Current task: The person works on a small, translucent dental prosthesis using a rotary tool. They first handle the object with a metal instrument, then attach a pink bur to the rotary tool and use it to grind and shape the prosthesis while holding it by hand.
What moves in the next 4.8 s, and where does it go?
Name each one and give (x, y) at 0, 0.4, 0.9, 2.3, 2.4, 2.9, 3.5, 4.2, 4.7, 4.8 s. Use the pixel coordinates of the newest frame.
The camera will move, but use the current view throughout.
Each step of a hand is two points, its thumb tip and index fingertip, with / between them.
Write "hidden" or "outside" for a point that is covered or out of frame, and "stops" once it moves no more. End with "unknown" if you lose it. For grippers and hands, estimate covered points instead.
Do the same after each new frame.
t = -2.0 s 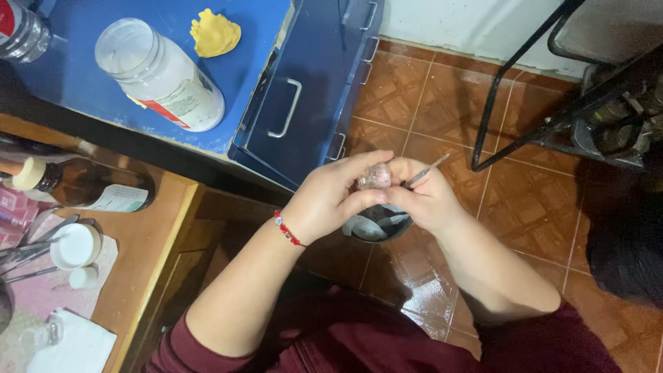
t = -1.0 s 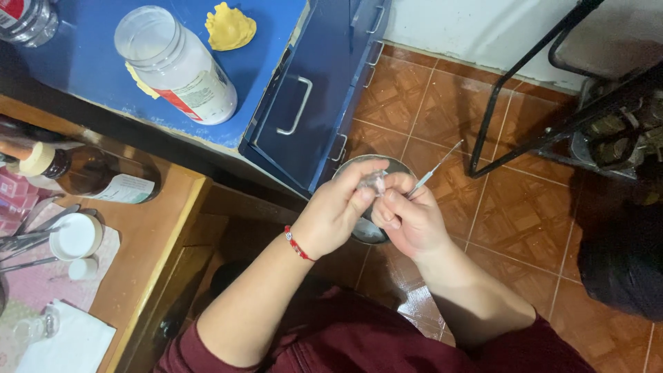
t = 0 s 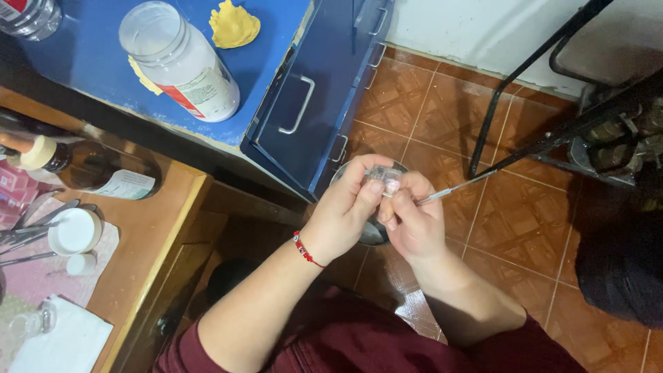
small clear glass dappen dish: (384, 180) (382, 178) (375, 174) (371, 175) (372, 178) (382, 179) (382, 180) (348, 182) (357, 204) (356, 224)
double-ended metal spatula: (422, 202) (423, 197) (414, 192) (413, 186) (416, 185) (418, 190) (421, 195) (410, 180) (407, 190) (406, 191)
left hand: (381, 184)/(391, 168) (382, 181)/(385, 162) (359, 157)/(372, 160) (372, 178)/(380, 164) (370, 178)/(380, 164) (384, 184)/(391, 165) (380, 180)/(392, 170) (338, 172)/(360, 173) (374, 214)/(364, 197) (373, 234)/(359, 210)
right hand: (401, 194)/(394, 190) (399, 188)/(393, 183) (391, 184)/(392, 185) (386, 190)/(390, 187) (392, 185)/(396, 182) (400, 190)/(396, 190) (396, 194)/(393, 188) (390, 189)/(406, 190) (402, 200)/(407, 190) (410, 204)/(419, 203)

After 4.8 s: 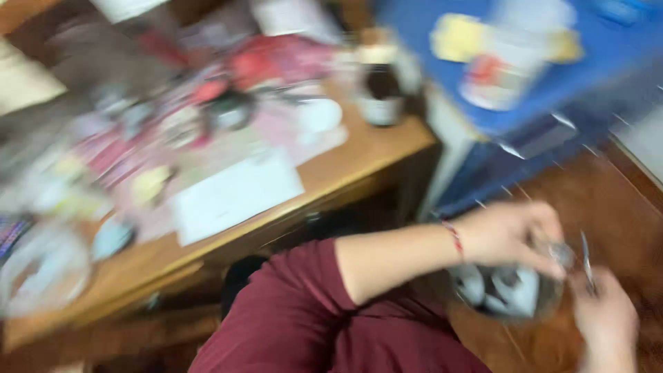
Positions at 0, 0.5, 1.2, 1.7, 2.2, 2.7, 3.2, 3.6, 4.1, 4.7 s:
small clear glass dappen dish: (559, 254) (262, 168) (217, 146) stops
small clear glass dappen dish: (278, 149) (278, 149) (278, 149) (278, 149) (278, 149) (278, 157) (292, 149) (390, 148) (448, 90) (430, 52)
double-ended metal spatula: (587, 264) (571, 249) (329, 224) (316, 172) (249, 184) (228, 189) stops
brown glass dropper bottle: (379, 85) (379, 85) (379, 85) (379, 85) (379, 85) (379, 85) (379, 85) (379, 85) (404, 101) (403, 90)
left hand: (557, 276)/(551, 244) (273, 180)/(273, 152) (256, 246)/(241, 244) (214, 267)/(211, 228) (229, 237)/(225, 209) (227, 202)/(221, 178) (246, 199)/(240, 179) (381, 83)/(373, 49) (425, 57)/(415, 33) (410, 40)/(404, 2)
right hand: (572, 279)/(582, 285) (559, 253)/(554, 248) (302, 227)/(292, 235) (319, 184)/(289, 145) (265, 190)/(257, 185) (271, 175)/(276, 144) (284, 162)/(293, 136) (376, 168)/(387, 129) (436, 106)/(461, 76) (425, 65)/(416, 26)

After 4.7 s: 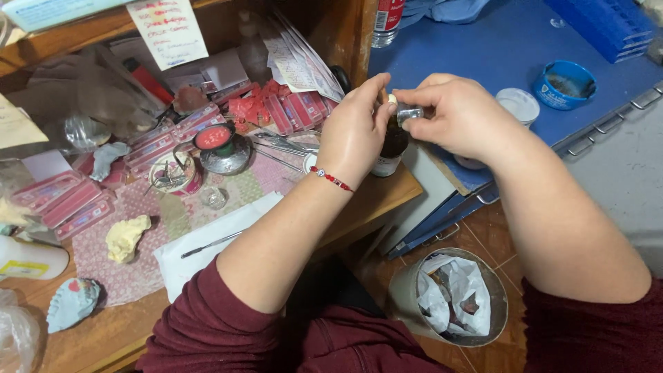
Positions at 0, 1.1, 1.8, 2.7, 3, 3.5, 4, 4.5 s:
small clear glass dappen dish: (409, 115) (288, 195) (236, 196) stops
brown glass dropper bottle: (390, 145) (381, 183) (356, 160) (372, 160) (369, 157) (390, 75) (411, 72) (411, 72)
white round jar lid: (311, 163) (311, 163) (311, 163) (311, 163) (311, 163) (311, 163) (311, 163) (374, 188)
left hand: (393, 105)/(385, 75) (255, 177)/(250, 148) (390, 170)/(348, 153) (392, 170)/(358, 151) (389, 166)/(353, 151) (378, 259)/(355, 244) (319, 278)/(308, 257) (336, 277)/(326, 254)
right hand: (406, 125)/(396, 94) (284, 207)/(281, 185) (367, 150)/(363, 119) (370, 135)/(400, 122) (371, 145)/(376, 126) (400, 49)/(408, 35) (332, 162)/(334, 155) (390, 205)/(396, 196)

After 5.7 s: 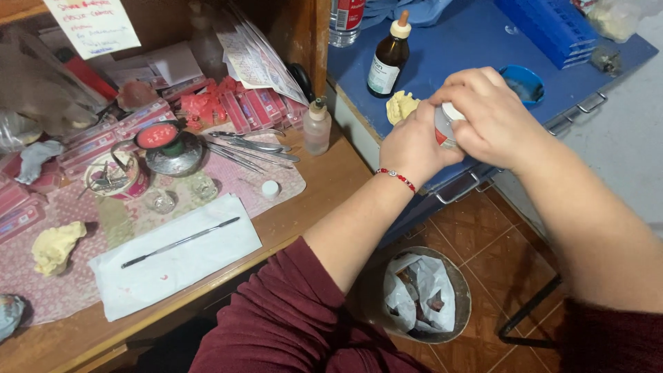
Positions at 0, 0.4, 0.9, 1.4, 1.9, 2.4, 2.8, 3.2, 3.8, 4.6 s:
white round jar lid: (456, 110) (469, 110) (449, 96) hidden hidden hidden hidden hidden hidden hidden
left hand: (461, 156)/(433, 110) (468, 159)/(437, 115) (452, 152)/(420, 114) (369, 250)/(363, 244) outside outside unknown
right hand: (456, 126)/(433, 103) (486, 76)/(520, 45) (456, 114)/(473, 49) (303, 320)/(275, 273) outside outside outside outside outside outside

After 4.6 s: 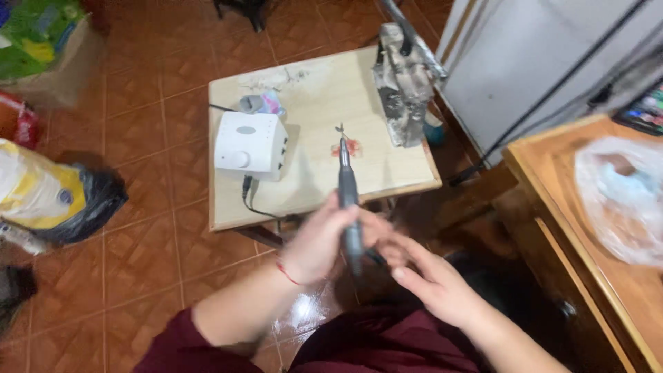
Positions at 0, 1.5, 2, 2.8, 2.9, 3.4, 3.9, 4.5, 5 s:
dark gray corded rotary handpiece: (349, 202) outside outside outside outside (507, 281) (422, 245) (375, 253) (387, 256)
pink-tipped grinding bur: hidden hidden hidden hidden hidden hidden (407, 240) (324, 207) (351, 212)
left hand: (357, 207)/(359, 201) outside outside outside outside (406, 191)/(419, 158) (393, 255)/(410, 231) (333, 215)/(327, 205) (355, 220)/(351, 209)
right hand: (395, 273)/(389, 237) (544, 330)/(536, 321) outside outside outside (484, 301)/(506, 255) (402, 246)/(399, 246) (361, 264)/(366, 247) (371, 270)/(373, 251)

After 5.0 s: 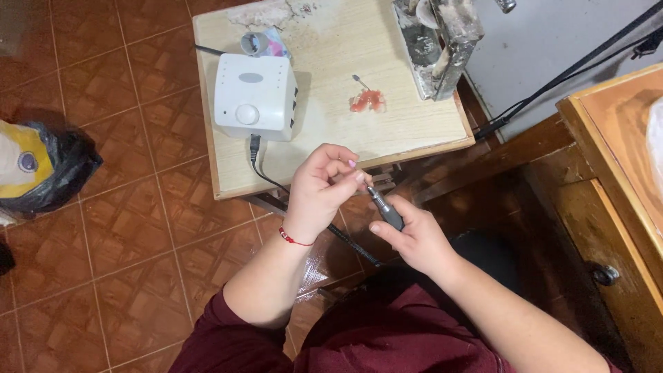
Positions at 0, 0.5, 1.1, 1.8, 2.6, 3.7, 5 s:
dark gray corded rotary handpiece: (388, 212) (390, 219) (396, 220) (401, 215) (375, 147) (267, 75) (463, 220)
pink-tipped grinding bur: (353, 166) (356, 174) (358, 175) (372, 180) (359, 99) (234, 46) (486, 170)
left hand: (357, 175)/(353, 163) (361, 178)/(357, 171) (361, 180)/(359, 171) (376, 187)/(373, 179) (262, 151)/(245, 154) (252, 152)/(237, 151) (357, 88)/(371, 65)
right hand: (372, 227)/(374, 208) (374, 232)/(377, 214) (378, 234)/(381, 215) (397, 218)/(402, 218) (354, 165)/(354, 147) (264, 95)/(252, 67) (461, 197)/(451, 216)

